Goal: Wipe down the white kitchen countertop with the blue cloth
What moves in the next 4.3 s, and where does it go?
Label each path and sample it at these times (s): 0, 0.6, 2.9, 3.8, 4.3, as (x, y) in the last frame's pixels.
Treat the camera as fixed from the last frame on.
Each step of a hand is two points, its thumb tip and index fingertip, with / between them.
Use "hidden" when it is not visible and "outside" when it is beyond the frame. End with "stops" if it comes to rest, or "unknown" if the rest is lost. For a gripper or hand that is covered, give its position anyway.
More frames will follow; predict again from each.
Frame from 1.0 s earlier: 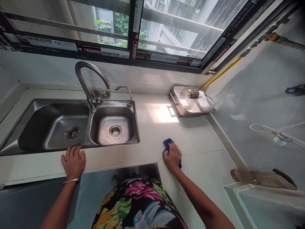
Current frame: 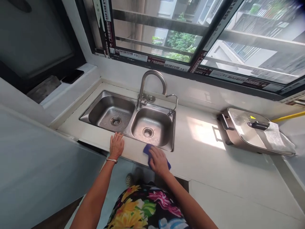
blue cloth: (154, 155) (146, 151) (75, 125) (90, 129) (138, 146)
left hand: (122, 140)/(123, 135) (102, 178)/(107, 175) (83, 122)/(77, 119) (97, 128)/(92, 123) (141, 153)/(145, 146)
right hand: (152, 159)/(149, 151) (142, 154)/(140, 145) unknown

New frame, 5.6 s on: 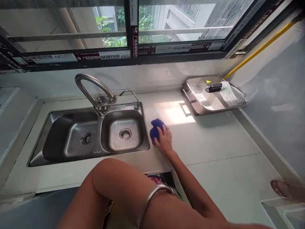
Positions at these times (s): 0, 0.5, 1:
blue cloth: (158, 130) (156, 128) (159, 146)
right hand: (156, 138)/(158, 128) (152, 132)/(156, 120) (159, 152)/(156, 144)

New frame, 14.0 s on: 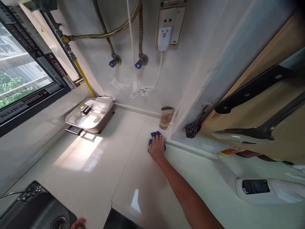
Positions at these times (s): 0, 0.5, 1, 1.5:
blue cloth: (156, 141) (157, 138) (147, 172) (212, 209)
right hand: (151, 146)/(154, 138) (150, 142)/(155, 134) (144, 182)/(143, 168) (207, 212)/(214, 202)

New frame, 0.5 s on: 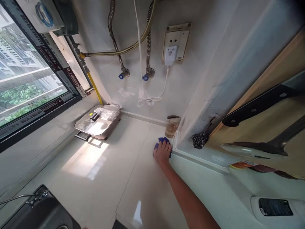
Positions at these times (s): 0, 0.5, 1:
blue cloth: (163, 146) (154, 182) outside
right hand: (157, 150)/(161, 142) (150, 193)/(150, 178) outside/(229, 221)

